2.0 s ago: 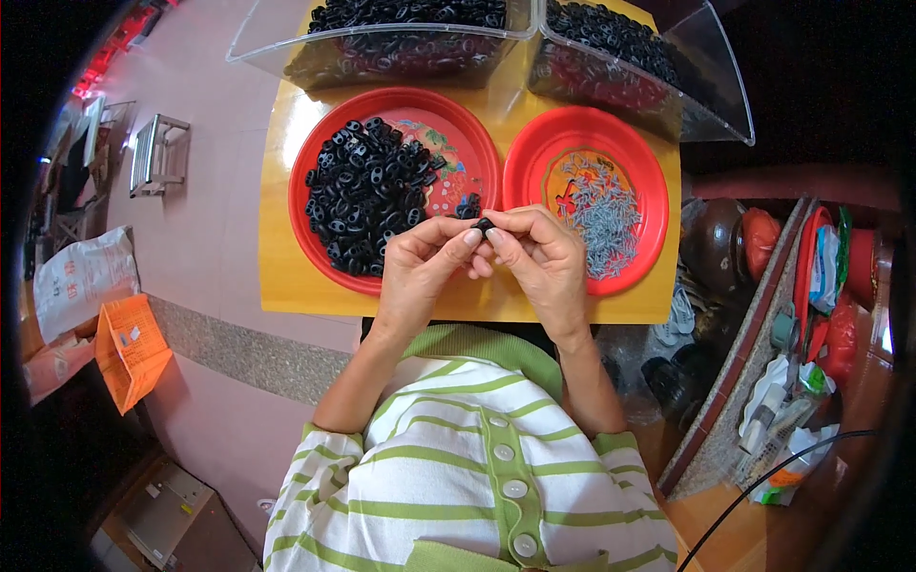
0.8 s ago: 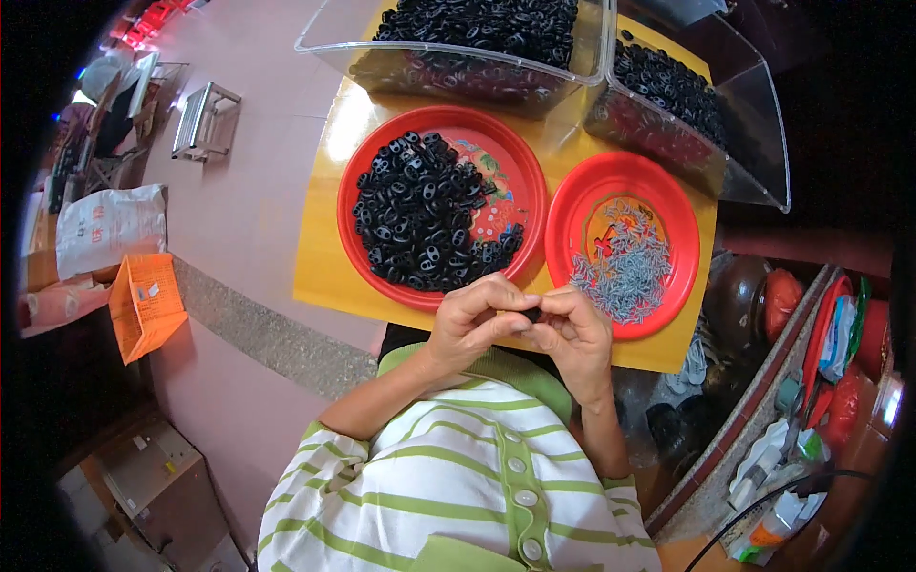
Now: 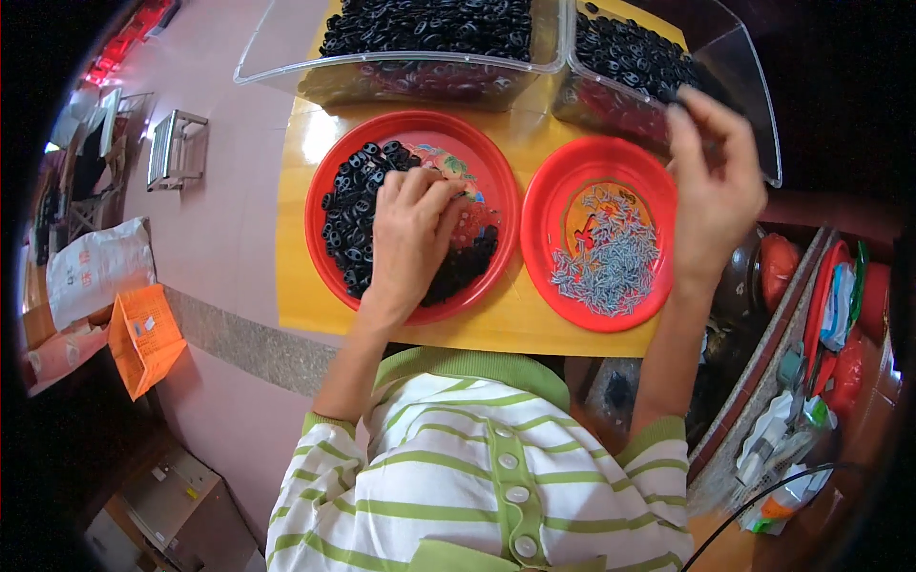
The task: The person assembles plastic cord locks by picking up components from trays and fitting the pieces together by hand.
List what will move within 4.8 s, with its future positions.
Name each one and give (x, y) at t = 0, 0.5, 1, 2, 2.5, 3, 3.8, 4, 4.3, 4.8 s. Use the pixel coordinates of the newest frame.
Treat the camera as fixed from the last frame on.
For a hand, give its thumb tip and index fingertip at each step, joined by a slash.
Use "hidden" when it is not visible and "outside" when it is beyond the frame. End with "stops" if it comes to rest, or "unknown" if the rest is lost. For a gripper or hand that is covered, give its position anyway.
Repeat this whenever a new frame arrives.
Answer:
small black cord lock plunger: hidden hidden (491, 269) (491, 276) (498, 277) (488, 280) (454, 312) (454, 310) (458, 308) (478, 277)
small metal spring: hidden hidden hidden (503, 279) (505, 284) (496, 283) (464, 316) (465, 314) (470, 312) (491, 278)
black oval cord lock housing: hidden hidden hidden hidden hidden hidden hidden hidden (459, 251) (511, 261)
left hand: (462, 208)/(461, 186) (462, 199)/(463, 190) (474, 272)/(487, 265) (481, 277)/(492, 272) (489, 282)/(500, 277) (479, 284)/(490, 278) (448, 318)/(449, 314) (448, 318)/(449, 312) (453, 315)/(457, 310) (474, 282)/(480, 274)
right hand: (669, 119)/(676, 107) (565, 236)/(569, 230) (558, 238)/(562, 230) (518, 281)/(521, 278) (515, 284)/(519, 282) (509, 286)/(511, 280) (435, 257)/(443, 233) (436, 259)/(441, 237) (462, 258)/(465, 243) (517, 273)/(520, 258)

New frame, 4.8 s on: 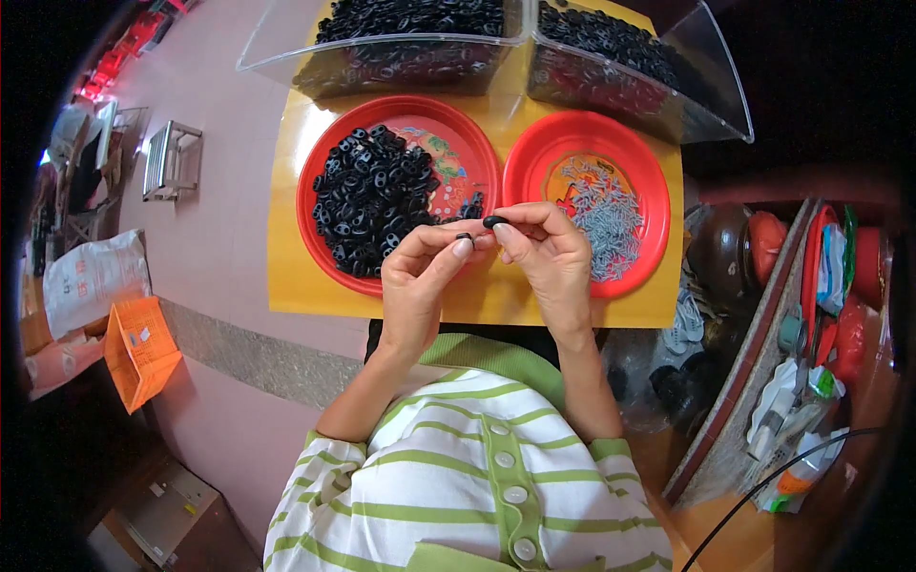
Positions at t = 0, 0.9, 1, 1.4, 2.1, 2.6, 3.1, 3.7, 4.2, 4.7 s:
small black cord lock plunger: (464, 237) (487, 225) (484, 224) (484, 223) (486, 228) (479, 224) (491, 244) (491, 246) hidden hidden
small metal spring: (477, 237) (498, 227) (496, 227) (496, 225) hidden hidden hidden hidden hidden hidden
black oval cord lock housing: (495, 222) (513, 226) (511, 226) (509, 224) (496, 225) (488, 226) (498, 243) (496, 246) (652, 32) hidden
left hand: (460, 242)/(466, 235) (483, 231)/(486, 228) (482, 231)/(483, 227) (480, 229)/(484, 224) (480, 232)/(490, 232) (462, 226)/(476, 235) (485, 252)/(491, 227) (481, 247)/(487, 228) (428, 183)/(431, 170) (440, 196)/(443, 184)
right hand: (502, 233)/(504, 218) (523, 234)/(521, 217) (522, 234)/(522, 217) (518, 232)/(519, 215) (508, 237)/(503, 222) (491, 243)/(502, 213) (497, 261)/(504, 233) (496, 255)/(501, 246) (659, 44)/(665, 24) (581, 181)/(587, 177)

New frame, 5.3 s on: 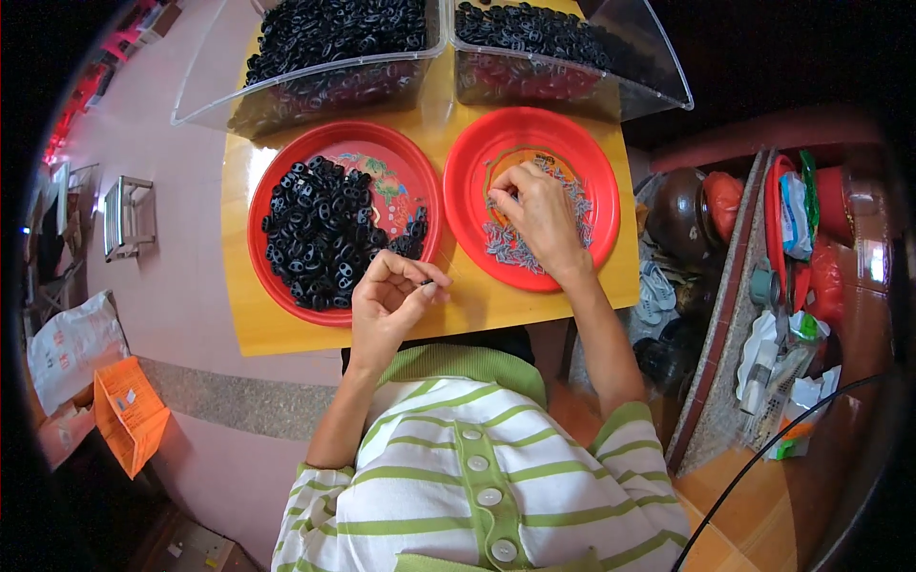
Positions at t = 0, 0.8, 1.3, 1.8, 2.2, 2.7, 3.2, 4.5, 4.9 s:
small black cord lock plunger: (428, 283) hidden hidden hidden hidden hidden (470, 215) (410, 249) (412, 245)
small metal spring: hidden (490, 203) (488, 216) (493, 204) (492, 203) (497, 203) (508, 218) (419, 244) (422, 243)
left hand: (431, 286)/(417, 281) (467, 227)/(473, 216) (477, 219)/(477, 218) (480, 209)/(477, 205) (482, 213)/(479, 209) (483, 211)/(487, 206) (466, 216)/(473, 196) (399, 252)/(405, 234) (404, 250)/(413, 242)
right hand: (501, 189)/(507, 185) (502, 187)/(503, 182) (493, 221)/(499, 209) (508, 208)/(508, 207) (503, 210)/(500, 212) (507, 215)/(505, 214) (522, 222)/(520, 218) (435, 244)/(432, 238) (437, 242)/(434, 241)

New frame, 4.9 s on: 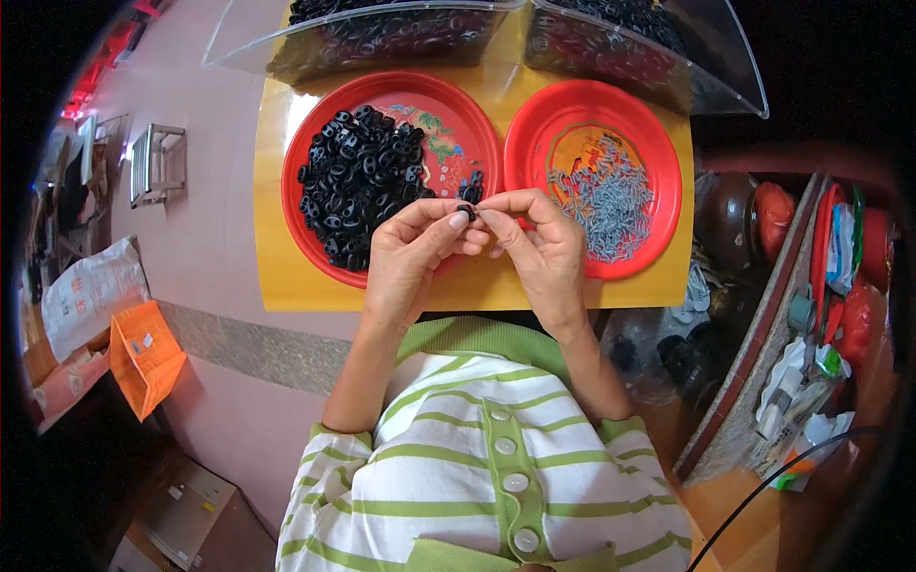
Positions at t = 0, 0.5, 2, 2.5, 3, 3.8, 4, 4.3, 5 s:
small black cord lock plunger: (465, 212) (480, 213) (460, 244) (449, 239) (449, 232) (527, 218) (537, 211) (547, 209) (553, 209)
small metal spring: (477, 210) (487, 216) (472, 246) (460, 243) (463, 232) (538, 219) (548, 212) (557, 210) hidden
black oval cord lock housing: hidden hidden (472, 194) (464, 187) (488, 200) (555, 207) (560, 206) (572, 204) (575, 204)
left hand: (456, 215)/(466, 208) (474, 220)/(480, 209) (457, 251)/(459, 245) (447, 248)/(450, 242) (449, 242)/(450, 230) (526, 223)/(523, 221) (537, 219)/(532, 216) (549, 217)/(543, 213) (557, 218)/(551, 214)
right hand: (493, 212)/(490, 209) (497, 217)/(496, 212) (479, 202)/(475, 183) (472, 197)/(475, 189) (503, 206)/(498, 192) (573, 212)/(564, 202) (579, 213)/(569, 201) (586, 212)/(575, 197) (591, 211)/(577, 197)

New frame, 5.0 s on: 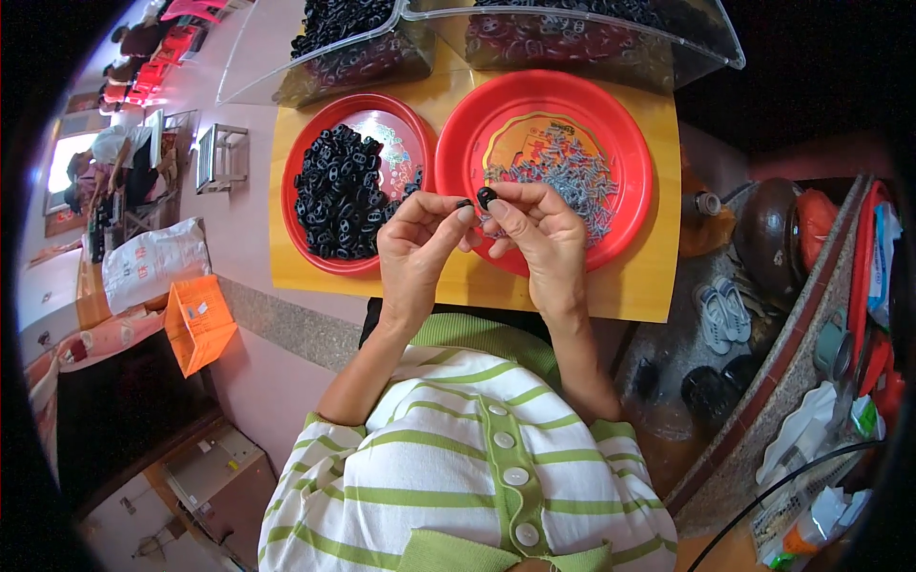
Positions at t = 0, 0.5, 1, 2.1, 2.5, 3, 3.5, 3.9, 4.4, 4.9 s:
small black cord lock plunger: (464, 204) (468, 212) (436, 219) (412, 223) (414, 228) (416, 232) (417, 235) (422, 255) (431, 274) hidden
black oval cord lock housing: (487, 197) (479, 208) (444, 215) (417, 221) (420, 225) (422, 223) (423, 231) (428, 253) (436, 273) hidden
left hand: (466, 213)/(465, 209) (463, 221)/(469, 215) (426, 224)/(440, 223) (402, 224)/(416, 230) (403, 224)/(413, 235) (405, 238)/(404, 215) (412, 246)/(412, 220) (420, 266)/(416, 247) (426, 283)/(423, 271) (390, 190)/(390, 173)
right hand: (501, 204)/(495, 191) (490, 217)/(486, 206) (456, 225)/(454, 212) (418, 246)/(419, 212) (421, 247)/(421, 208) (421, 248)/(426, 211) (422, 250)/(426, 222) (425, 269)/(433, 243) (431, 295)/(438, 271) (565, 10)/outside

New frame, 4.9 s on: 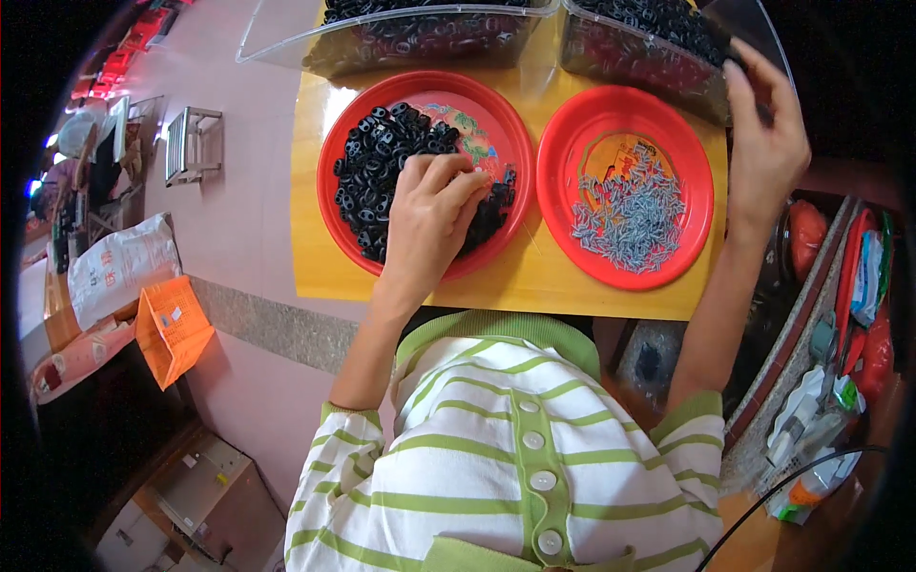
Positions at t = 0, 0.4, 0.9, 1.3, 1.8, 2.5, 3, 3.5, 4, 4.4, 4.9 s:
small black cord lock plunger: hidden hidden (487, 216) (296, 181) (533, 327) (540, 321) (545, 315) hidden hidden hidden hidden
left hand: (484, 188)/(488, 170) (503, 191)/(507, 174) (487, 221)/(480, 215) (311, 202)/(314, 181) (524, 331)/(533, 318) (534, 327)/(545, 313) (539, 322)/(552, 307) (541, 289)/(544, 277) (541, 303)/(547, 291) (541, 289)/(543, 280) (526, 271)/(533, 268)
right hand: (726, 74)/(735, 55) (662, 126)/(665, 117) (572, 183)/(580, 177) (605, 186)/(616, 184) (618, 174)/(626, 169) (663, 129)/(673, 133) (663, 139)/(670, 140) (571, 272)/(578, 269) (558, 299)/(558, 290) (561, 296)/(559, 286) (549, 282)/(553, 268)

